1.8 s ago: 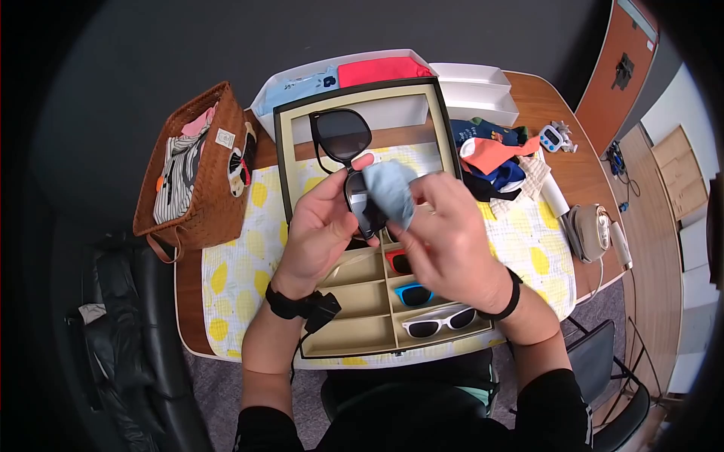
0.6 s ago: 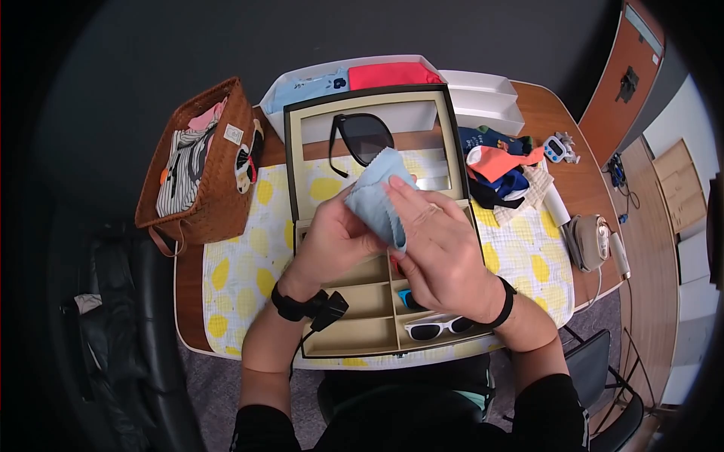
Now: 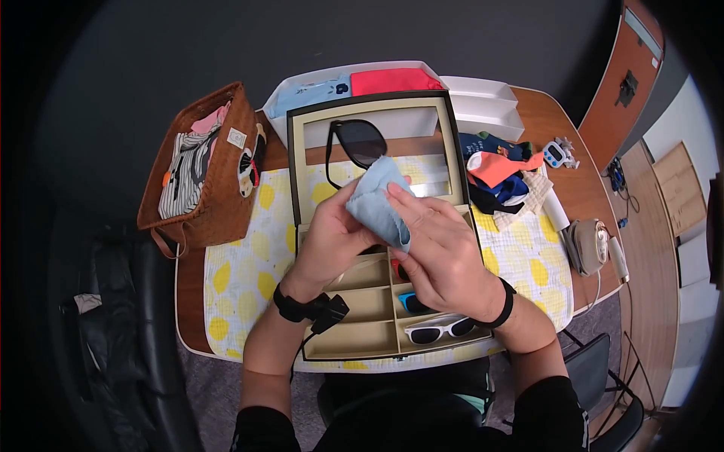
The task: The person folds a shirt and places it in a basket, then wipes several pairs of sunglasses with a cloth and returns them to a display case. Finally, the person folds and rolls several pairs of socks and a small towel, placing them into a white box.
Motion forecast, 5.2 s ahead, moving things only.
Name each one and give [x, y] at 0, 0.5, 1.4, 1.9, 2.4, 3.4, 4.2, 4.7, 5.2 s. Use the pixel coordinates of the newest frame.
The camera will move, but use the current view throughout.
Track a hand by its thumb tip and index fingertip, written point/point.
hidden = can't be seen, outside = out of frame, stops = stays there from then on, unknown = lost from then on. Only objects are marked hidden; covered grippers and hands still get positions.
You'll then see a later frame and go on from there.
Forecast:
black sunglasses: [371, 172] [369, 171] [364, 170] [350, 163] [351, 165] [367, 174] [373, 178] [366, 176] [344, 168]
light blue cleaning cloth: [379, 202] [392, 203] [390, 206] [386, 207] [401, 195] [408, 190] [396, 205] [405, 192] [385, 219]
left hand: [388, 236]/[387, 175] [380, 217]/[380, 164] [379, 208]/[375, 164] [373, 202]/[364, 154] [367, 203]/[363, 154] [373, 216]/[374, 164] [385, 219]/[385, 174] [377, 217]/[371, 167] [370, 209]/[357, 153]
right hand: [398, 251]/[397, 230] [412, 238]/[408, 219] [396, 239]/[397, 234] [394, 244]/[391, 228] [403, 230]/[400, 209] [411, 217]/[404, 191] [401, 240]/[396, 212] [405, 231]/[402, 208] [393, 255]/[395, 246]

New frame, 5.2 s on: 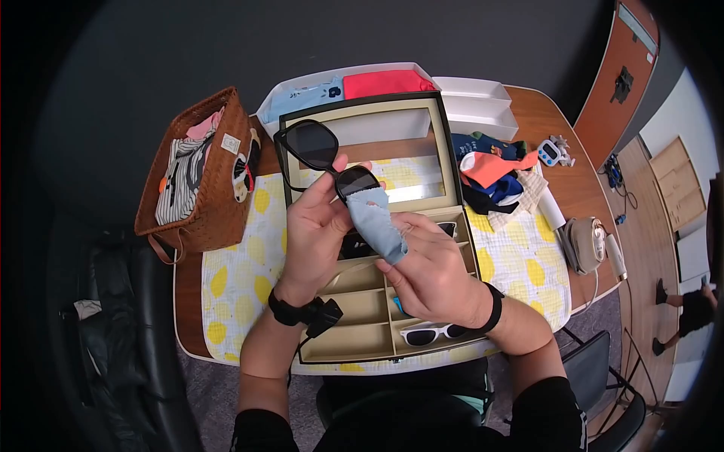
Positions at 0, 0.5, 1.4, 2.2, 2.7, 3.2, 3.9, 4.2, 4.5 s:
black sunglasses: [334, 173] [330, 173] [329, 173] [336, 174] [352, 183] [321, 171] [374, 212] [373, 213] [382, 222]
light blue cleaning cloth: [374, 223] [379, 224] [377, 219] [388, 207] [376, 218] [375, 221] [398, 185] [385, 199] [398, 190]
left hand: [360, 213]/[346, 157] [354, 207]/[344, 156] [344, 204]/[342, 159] [344, 210]/[352, 163] [360, 215]/[362, 170] [329, 194]/[339, 158] [364, 214]/[383, 217] [366, 212]/[383, 215] [382, 230]/[387, 239]
right hand: [383, 258]/[384, 249] [387, 262]/[387, 250] [386, 252]/[383, 236] [396, 238]/[393, 223] [383, 256]/[375, 230] [392, 239]/[382, 229] [404, 220]/[398, 200] [389, 242]/[380, 211] [400, 227]/[393, 192]

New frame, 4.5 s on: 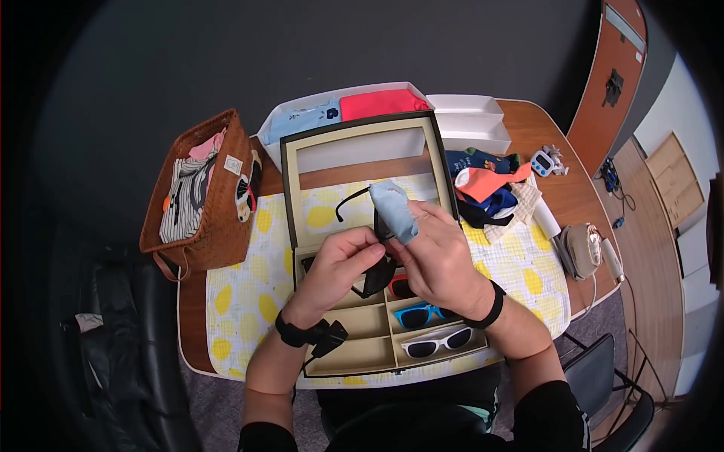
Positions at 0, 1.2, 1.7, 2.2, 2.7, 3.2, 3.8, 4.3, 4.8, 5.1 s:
black sunglasses: [380, 240] [379, 242] [367, 233] [370, 235] [368, 235] [364, 230] [368, 234] [361, 234] [376, 239] [376, 242]
light blue cleaning cloth: [394, 209] [391, 215] [399, 204] [381, 225] [379, 226] [375, 229] [390, 217] [377, 231] [399, 215] [386, 220]
left hand: [380, 246]/[385, 255] [375, 248]/[389, 252] [363, 235]/[383, 244] [370, 234]/[385, 234] [369, 238]/[385, 229] [361, 229]/[378, 221] [357, 237]/[378, 237] [357, 237]/[374, 219] [372, 242]/[387, 241] [374, 241]/[386, 242]
right hand: [396, 243]/[389, 211] [399, 247]/[388, 221] [402, 240]/[399, 218] [390, 265]/[384, 243] [388, 264]/[378, 239] [388, 264]/[375, 235] [392, 255]/[387, 234] [388, 269]/[377, 244] [395, 250]/[393, 222] [390, 257]/[385, 231]

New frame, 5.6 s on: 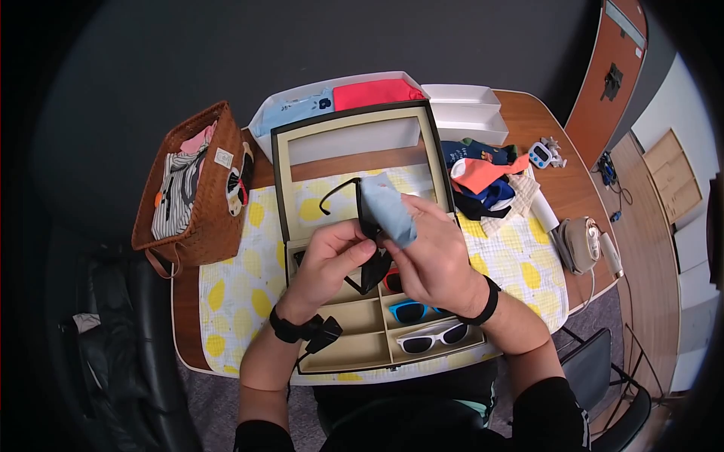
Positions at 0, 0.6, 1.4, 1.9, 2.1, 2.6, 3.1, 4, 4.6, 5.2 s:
black sunglasses: [376, 237] [368, 232] [354, 224] [348, 214] [357, 219] [357, 229] [346, 229] [354, 229] [348, 227] [354, 229]
light blue cleaning cloth: [387, 208] [391, 202] [370, 226] [397, 209] [403, 196] [405, 203] [388, 218] [388, 219] [385, 224] [388, 216]
left hand: [369, 240]/[385, 239] [361, 234]/[377, 233] [353, 224]/[371, 217] [340, 213]/[365, 217] [348, 215]/[371, 225] [370, 237]/[376, 233] [353, 231]/[360, 228] [361, 233]/[357, 242] [355, 228]/[357, 227] [359, 237]/[351, 245]
right hand: [388, 242]/[385, 218] [387, 253]/[383, 233] [379, 259]/[373, 241] [404, 211]/[407, 218] [415, 176]/[409, 199] [422, 185]/[398, 193] [423, 207]/[395, 210] [417, 204]/[402, 229] [403, 214]/[391, 237] [401, 213]/[386, 229]

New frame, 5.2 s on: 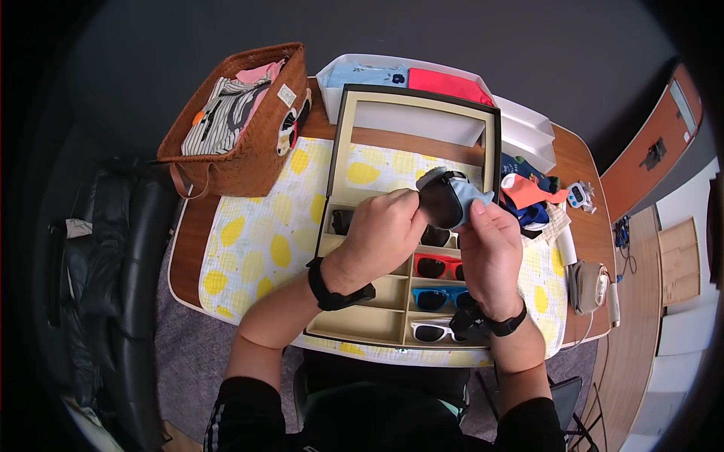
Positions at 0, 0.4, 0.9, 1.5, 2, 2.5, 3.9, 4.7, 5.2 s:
light blue cleaning cloth: [467, 198] [472, 200] [467, 209] [467, 207] [469, 201] [459, 210] [465, 211] [469, 204] [464, 208]
left hand: [422, 210]/[410, 216] [424, 214]/[413, 218] [408, 203]/[411, 190] [412, 207]/[414, 196] [416, 205]/[406, 209] [412, 201]/[404, 207] [413, 205]/[410, 205] [420, 209]/[409, 215] [415, 199]/[415, 199]
right hand: [480, 199]/[462, 209] [489, 196]/[472, 214] [468, 200]/[458, 229] [475, 195]/[462, 215] [495, 193]/[481, 208] [480, 199]/[462, 216] [477, 197]/[460, 213] [491, 195]/[479, 212] [486, 204]/[466, 211]

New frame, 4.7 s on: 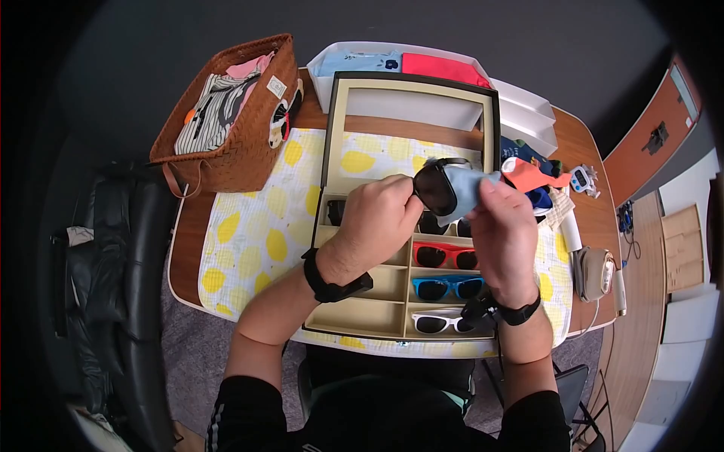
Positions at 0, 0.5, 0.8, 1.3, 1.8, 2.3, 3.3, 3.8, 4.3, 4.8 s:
black sunglasses: [414, 193] [407, 185] [406, 184] [413, 190] [410, 187] [410, 186] [409, 179] [401, 172] [404, 179] [400, 174]
light blue cleaning cloth: [466, 190] [461, 194] [457, 197] [467, 195] [461, 197] [459, 194] [439, 179] [433, 191] [436, 180] [433, 192]
left hand: [416, 196]/[404, 203] [410, 186]/[410, 186] [408, 188]/[397, 192] [415, 195]/[403, 200] [411, 191]/[402, 195] [412, 188]/[415, 186] [414, 165]/[430, 156] [402, 154]/[418, 153] [402, 161]/[421, 158] [403, 154]/[424, 156]
right hand: [490, 179]/[477, 198] [484, 189]/[463, 197] [478, 186]/[462, 205] [490, 186]/[472, 201] [475, 183]/[456, 206] [475, 186]/[458, 204] [442, 194]/[438, 212] [442, 204]/[440, 217] [435, 210]/[440, 219] [440, 218]/[447, 231]

